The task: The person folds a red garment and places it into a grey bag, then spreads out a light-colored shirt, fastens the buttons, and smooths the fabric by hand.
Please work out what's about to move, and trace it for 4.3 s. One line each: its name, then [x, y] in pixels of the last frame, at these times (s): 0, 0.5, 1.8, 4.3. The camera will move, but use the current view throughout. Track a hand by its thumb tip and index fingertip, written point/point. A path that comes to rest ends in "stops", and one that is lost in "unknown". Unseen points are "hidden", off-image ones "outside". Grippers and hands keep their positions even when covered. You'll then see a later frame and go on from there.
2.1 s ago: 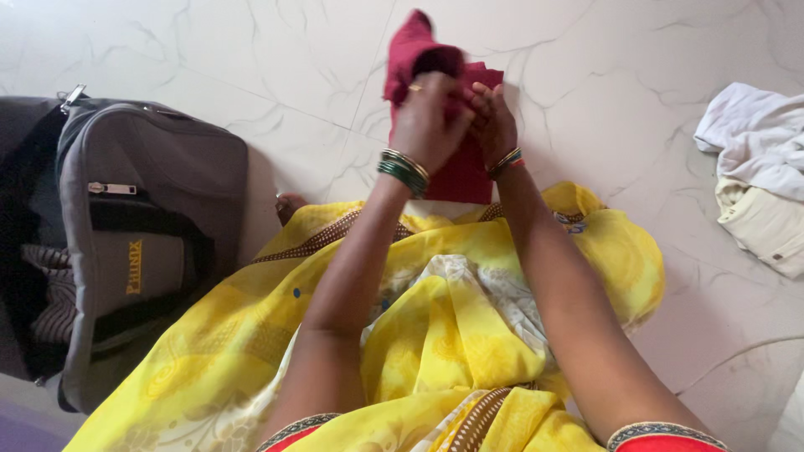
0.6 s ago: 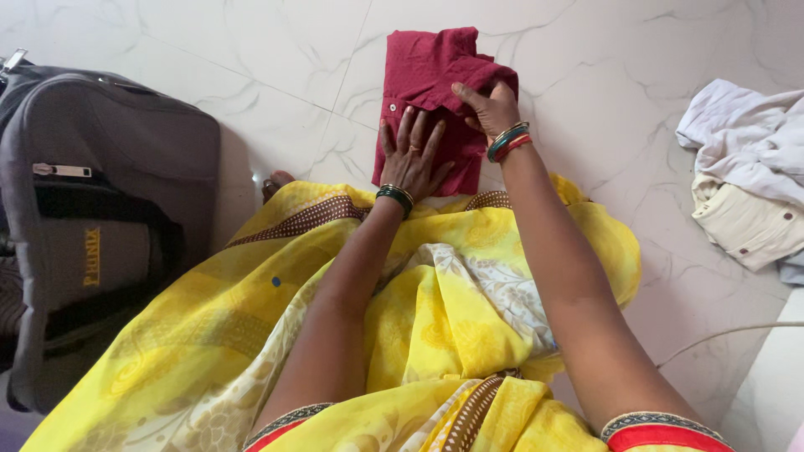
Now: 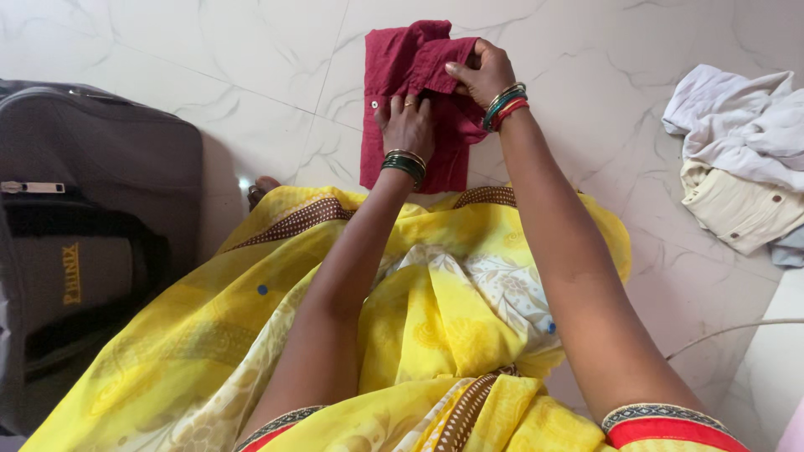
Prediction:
red garment: [425, 103] [425, 107] [429, 101] outside
left hand: [424, 119]/[425, 104] [437, 100]/[434, 84] [421, 119]/[408, 83] outside
right hand: [448, 64]/[454, 56] [470, 119]/[486, 117] [414, 84]/[444, 41] outside

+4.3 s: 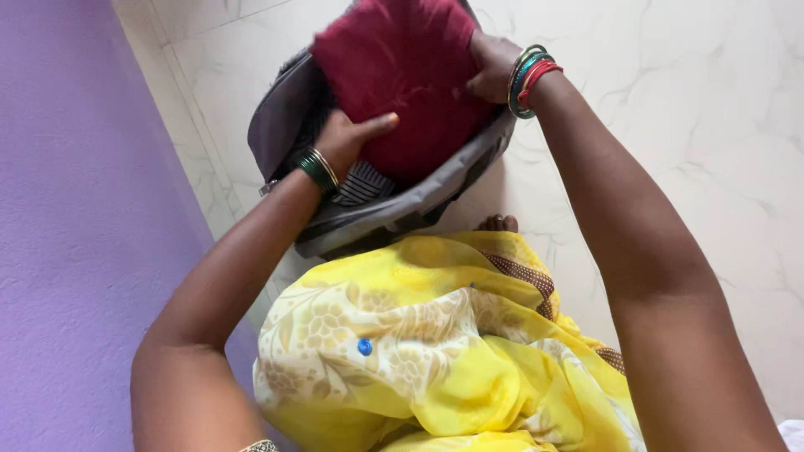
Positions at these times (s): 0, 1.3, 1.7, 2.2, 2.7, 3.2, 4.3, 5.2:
red garment: [404, 78] [389, 124] [411, 124] [416, 118] [447, 207] stops
cream button-up shirt: hidden hidden hidden hidden hidden outside outside [690, 417]
left hand: [391, 121]/[385, 96] [381, 186]/[356, 180] [414, 164]/[421, 126] [412, 142]/[409, 116] [762, 356]/outside outside [707, 331]/[707, 313] [604, 289]/[614, 276]
right hand: [450, 33]/outside [421, 168]/[410, 152] [426, 188]/[419, 180] [438, 179]/[429, 163] [789, 385]/outside outside [761, 434]/[762, 423] [657, 371]/[641, 342]

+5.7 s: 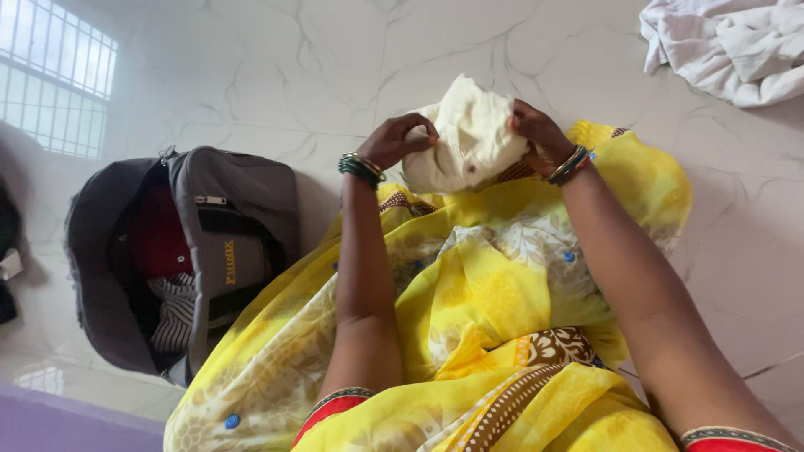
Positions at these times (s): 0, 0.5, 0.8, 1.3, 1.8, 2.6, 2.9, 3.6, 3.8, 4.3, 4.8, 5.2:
cream button-up shirt: [465, 138] [484, 122] [496, 122] [458, 112] [611, 97] [507, 128] [521, 178] [444, 126] [441, 124] [429, 110] [436, 98] [431, 99]
left hand: [433, 140]/[434, 126] [460, 156]/[451, 102] [452, 146]/[455, 130] [413, 90]/[400, 77] [405, 72]/[352, 70] [348, 99]/[262, 10] [290, 172]/[275, 104] [443, 135]/[428, 85] [431, 163]/[410, 127] [408, 177]/[423, 149] [413, 111]/[413, 103] [400, 161]/[404, 146]
right hand: [515, 120]/[494, 104] [562, 96]/[542, 87] [583, 86]/[567, 79] [509, 156]/[495, 108] [716, 138]/[672, 41] [665, 128]/[671, 1] [634, 106]/[647, 4] [464, 129]/[473, 77] [478, 167]/[477, 121] [471, 170]/[464, 143] [500, 88]/[512, 69] [470, 141]/[469, 123]

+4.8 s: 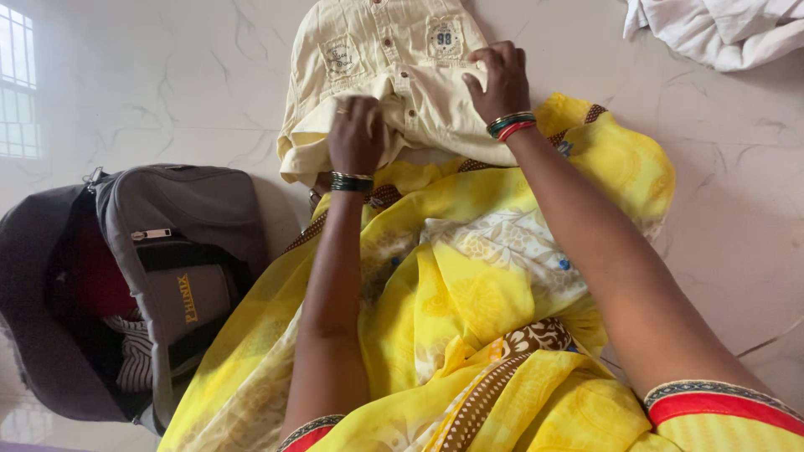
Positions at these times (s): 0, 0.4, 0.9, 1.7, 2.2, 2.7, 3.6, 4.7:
cream button-up shirt: [402, 90] [399, 91] [406, 120] [400, 116] [398, 113] [386, 113] stops
left hand: [379, 107]/[378, 99] [374, 159]/[376, 144] [409, 205]/[402, 159] [429, 188]/[420, 185] [438, 179]/[435, 177] [421, 142]/[410, 136] [419, 141]/[411, 144] [427, 163]/[418, 164]
right hand: [468, 72]/[479, 52] [445, 130]/[441, 113] [505, 94]/[490, 78] [456, 157]/[449, 146] [442, 146]/[447, 140] [423, 135]/[424, 128] [421, 132]/[422, 140] [433, 133]/[432, 131]

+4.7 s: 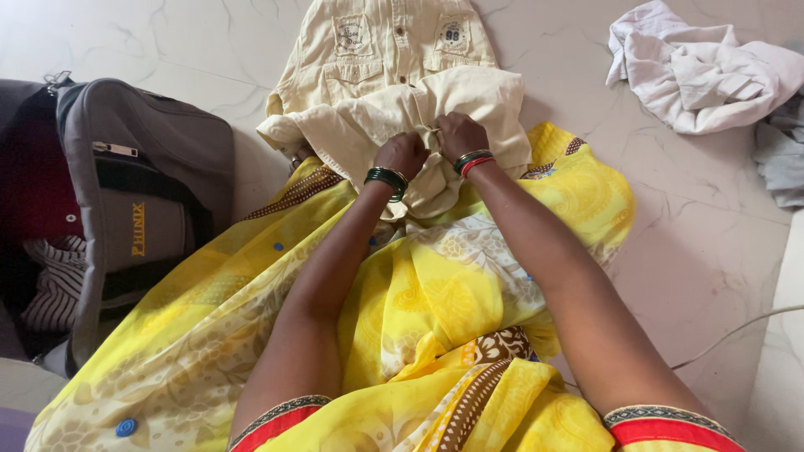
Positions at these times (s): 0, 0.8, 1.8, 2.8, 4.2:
left hand: [429, 156]/[419, 155] [431, 137]/[427, 130] [429, 135]/[423, 127] [424, 145]/[410, 128] [419, 120]/[418, 117]

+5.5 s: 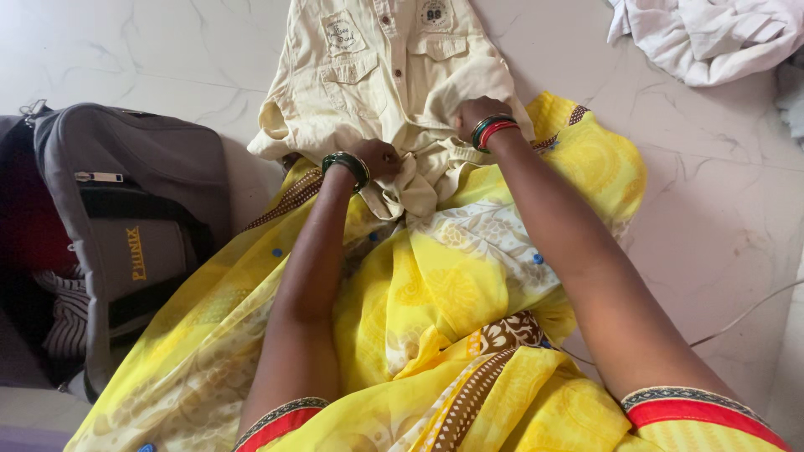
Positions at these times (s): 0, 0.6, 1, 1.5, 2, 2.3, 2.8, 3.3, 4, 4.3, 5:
left hand: [396, 166]/[396, 160] [405, 139]/[395, 120] [410, 116]/[403, 109] [406, 122]/[406, 121] [412, 117]/[407, 113] [396, 118]/[398, 119] [401, 121]/[396, 116] [400, 117]/[397, 112] [393, 112]/[387, 107] [392, 108]/[389, 104] [394, 118]/[383, 112]
right hand: [460, 138]/[464, 130] [409, 106]/[414, 101] [417, 110]/[424, 105] [415, 115]/[418, 111] [416, 105]/[424, 99] [413, 114]/[415, 116] [405, 116]/[411, 119] [405, 105]/[408, 114] [405, 105]/[408, 101] [404, 101]/[399, 102] [401, 102]/[400, 107]

